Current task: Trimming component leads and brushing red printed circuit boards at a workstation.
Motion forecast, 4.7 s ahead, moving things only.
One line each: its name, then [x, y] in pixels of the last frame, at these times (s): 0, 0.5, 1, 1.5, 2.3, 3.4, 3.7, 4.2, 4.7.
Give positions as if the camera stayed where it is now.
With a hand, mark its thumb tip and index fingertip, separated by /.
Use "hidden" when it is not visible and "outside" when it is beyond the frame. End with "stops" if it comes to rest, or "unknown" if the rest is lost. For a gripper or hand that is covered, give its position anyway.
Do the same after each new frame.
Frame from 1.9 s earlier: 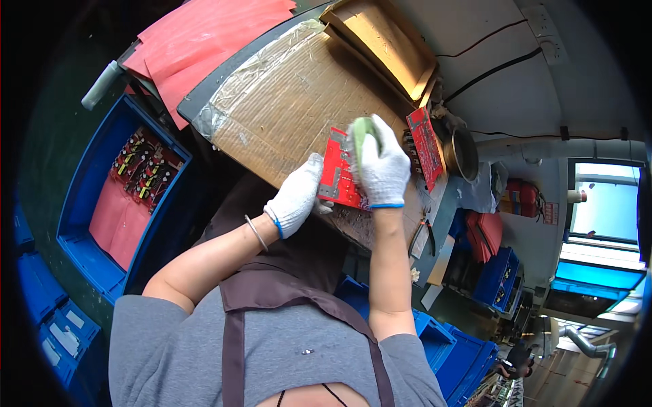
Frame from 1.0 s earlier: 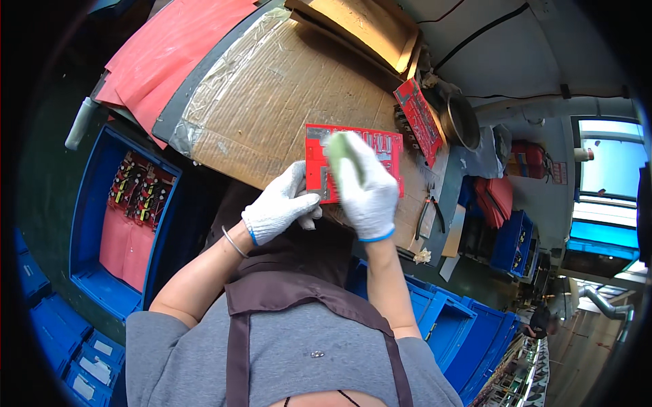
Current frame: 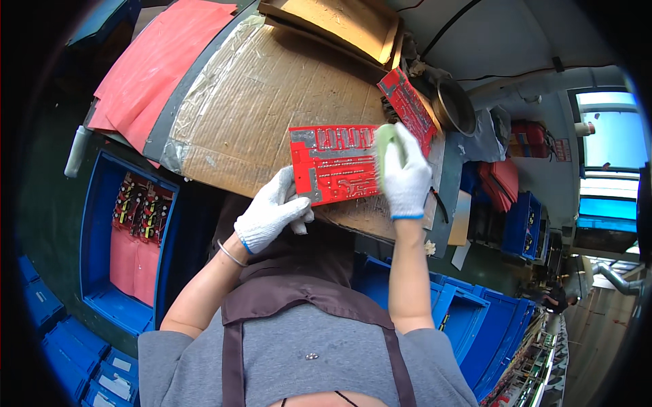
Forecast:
green scrub brush: [387, 153] [342, 158] [310, 158] [403, 185] [395, 188] [384, 169] [354, 143] [344, 164] [299, 148]
left hand: [307, 202]/[305, 172] [301, 202]/[298, 173] [299, 203]/[296, 174] [285, 176]/[293, 173] [291, 176]/[296, 175] [251, 155]/[303, 166] stops
right hand: [383, 144]/[387, 124] [350, 159]/[354, 136] [323, 163]/[325, 138] [392, 179]/[399, 162] [392, 180]/[401, 161] [377, 158]/[382, 137] [348, 146]/[351, 123] [347, 161]/[349, 138] [310, 155]/[313, 128]

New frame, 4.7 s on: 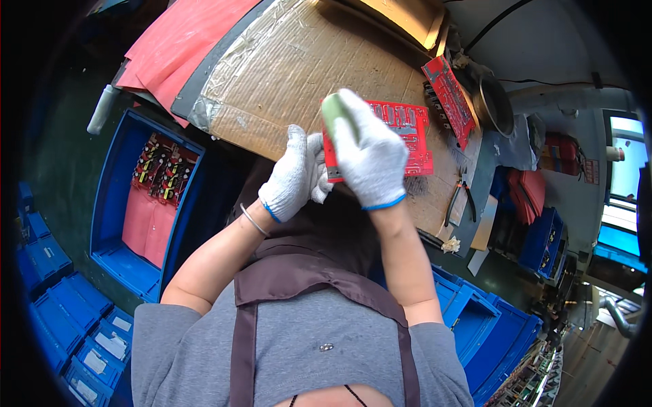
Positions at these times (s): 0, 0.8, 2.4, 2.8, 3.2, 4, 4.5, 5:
green scrub brush: [338, 119] [410, 159] [414, 121] [425, 170] [446, 192] [380, 154] [317, 116] [332, 126]
left hand: [291, 121]/[338, 140] [316, 138]/[333, 155] [327, 141]/[332, 150] [320, 140]/[325, 146] [326, 141]/[331, 148] [324, 144]/[330, 151] [318, 145]/[325, 154] [321, 142]/[327, 157]
right hand: [349, 128]/[355, 102] [405, 161]/[412, 138] [418, 125]/[425, 106] [428, 168]/[435, 148] [458, 184]/[466, 172] [379, 160]/[387, 135] [316, 120]/[317, 100] [330, 132]/[331, 104]

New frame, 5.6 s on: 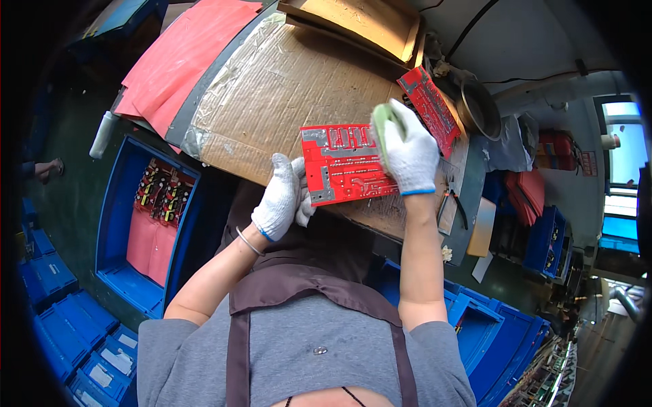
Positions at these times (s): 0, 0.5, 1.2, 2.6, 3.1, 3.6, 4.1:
green scrub brush: [385, 130] [294, 155] [323, 127] [443, 88] [441, 104] stops
left hand: [273, 147]/[321, 166] [274, 159]/[312, 172] [318, 185]/[320, 173] [311, 185]/[312, 175] [309, 182]/[311, 172] [305, 182]/[310, 168] [313, 179]/[317, 171]
right hand: [382, 124]/[385, 105] [301, 172]/[296, 146] [322, 131]/[326, 104] [432, 102]/[434, 83] [416, 129]/[422, 106] [431, 210]/[464, 191] [451, 211]/[465, 198]

